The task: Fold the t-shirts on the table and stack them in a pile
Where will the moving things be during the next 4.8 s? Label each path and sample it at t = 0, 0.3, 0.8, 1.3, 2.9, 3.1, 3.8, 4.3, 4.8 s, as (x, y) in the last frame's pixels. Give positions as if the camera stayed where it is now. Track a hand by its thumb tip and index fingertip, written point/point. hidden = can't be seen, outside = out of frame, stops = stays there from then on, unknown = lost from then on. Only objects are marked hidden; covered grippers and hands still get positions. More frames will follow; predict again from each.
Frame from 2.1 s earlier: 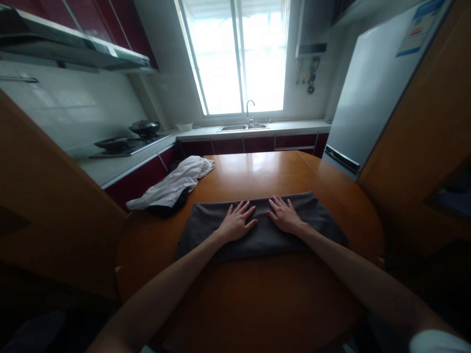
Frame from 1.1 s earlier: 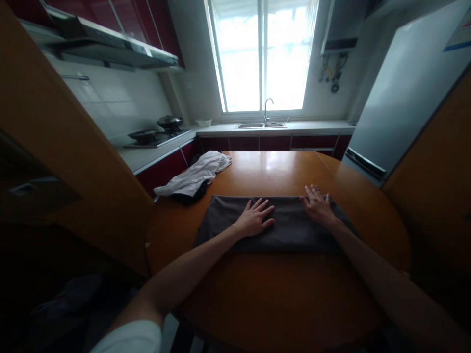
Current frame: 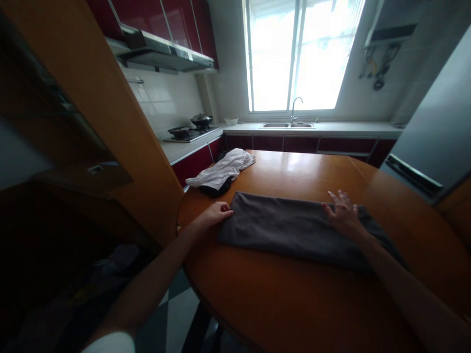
dark gray t-shirt: (297, 227) (296, 226) (293, 226) (293, 226) (299, 224) (304, 225) (279, 221) (260, 212) (258, 218)
left hand: (237, 211)/(229, 213) (236, 213)/(228, 212) (243, 205)/(245, 195) (244, 207)/(241, 195) (306, 235)/(307, 220) (305, 221)/(307, 210) (288, 209)/(289, 194) (249, 190)/(249, 178) (241, 205)/(239, 192)
right hand: (324, 202)/(330, 192) (326, 202)/(331, 193) (322, 206)/(326, 198) (334, 204)/(343, 197) (373, 227)/(374, 227) (362, 208)/(357, 201) (310, 198)/(307, 197) (286, 248)/(277, 225) (291, 250)/(273, 236)

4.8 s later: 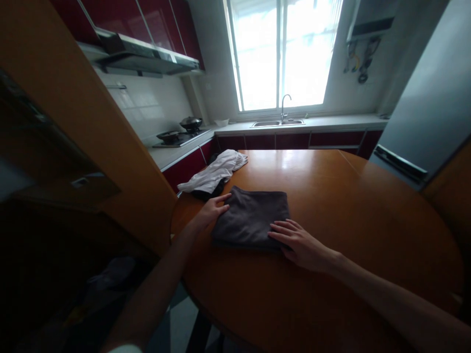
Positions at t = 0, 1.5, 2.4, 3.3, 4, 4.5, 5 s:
dark gray t-shirt: (252, 219) (251, 220) (251, 220) (251, 220) (255, 218) (286, 210) (356, 191)
left hand: (234, 207)/(232, 194) (243, 203)/(242, 193) (244, 204)/(242, 194) (244, 203)/(242, 193) (232, 210)/(226, 212) (262, 203)/(255, 204) (330, 183)/(323, 182)
right hand: (287, 249)/(268, 236) (288, 242)/(268, 228) (279, 232)/(268, 217) (266, 222)/(263, 209) (283, 214)/(291, 218) (314, 203)/(319, 205) (383, 187)/(390, 187)

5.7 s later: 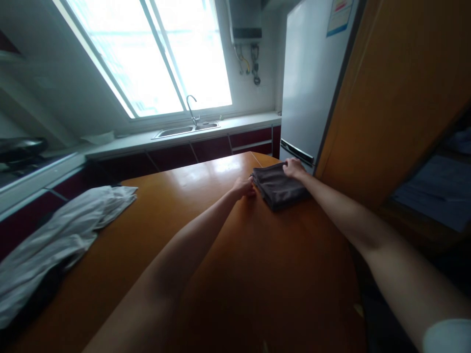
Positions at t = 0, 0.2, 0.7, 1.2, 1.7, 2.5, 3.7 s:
white t-shirt: (59, 235) (59, 235) (59, 235) (59, 235) (59, 235) (59, 235) (58, 247)
left hand: (258, 178)/(256, 184) (240, 180)/(241, 187) (193, 214)/(195, 219) (175, 241)/(180, 230) (187, 256)/(187, 237) unknown
right hand: (288, 166)/(290, 163) (259, 172)/(262, 165) (251, 180)/(256, 169) (212, 224)/(214, 206) (209, 239)/(213, 225) stops

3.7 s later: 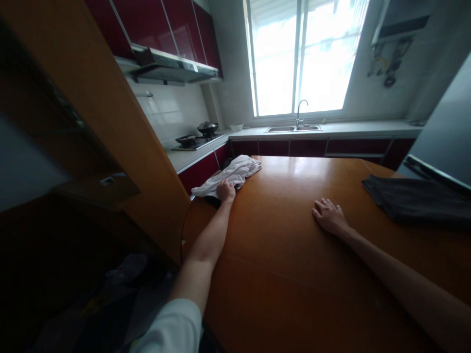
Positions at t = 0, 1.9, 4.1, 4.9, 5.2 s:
white t-shirt: (230, 175) (259, 185) (303, 192) (288, 184) (290, 185)
left hand: (231, 184)/(229, 180) (294, 209)/(296, 205) (263, 153)/(256, 154) (266, 200)/(273, 197) (263, 196)/(263, 199)
right hand: (314, 209)/(316, 203) (317, 204)/(315, 199) (396, 145)/(388, 150) (322, 197)/(313, 192) (340, 196)/(335, 197)

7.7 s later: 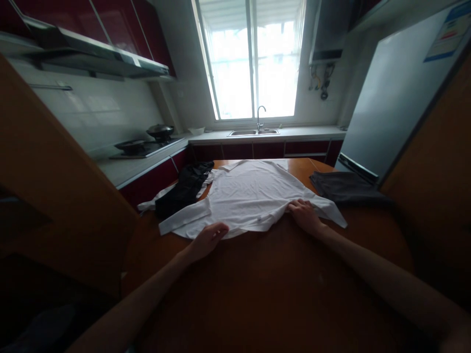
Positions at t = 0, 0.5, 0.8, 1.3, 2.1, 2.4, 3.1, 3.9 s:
white t-shirt: (252, 195) (255, 201) (255, 202) (257, 202) (269, 233) stops
left hand: (227, 230)/(228, 234) (226, 234)/(226, 239) (228, 249)/(232, 242) (230, 243)/(233, 246) (217, 294)/(220, 301) (195, 251)/(198, 237) (173, 222)/(175, 217) (209, 308)/(210, 321)
right hand: (293, 211)/(288, 212) (312, 202)/(309, 204) (328, 213)/(327, 211) (349, 203)/(346, 204) (411, 229)/(409, 232) (408, 237)/(415, 244) (369, 242)/(368, 243) (334, 317)/(340, 335)

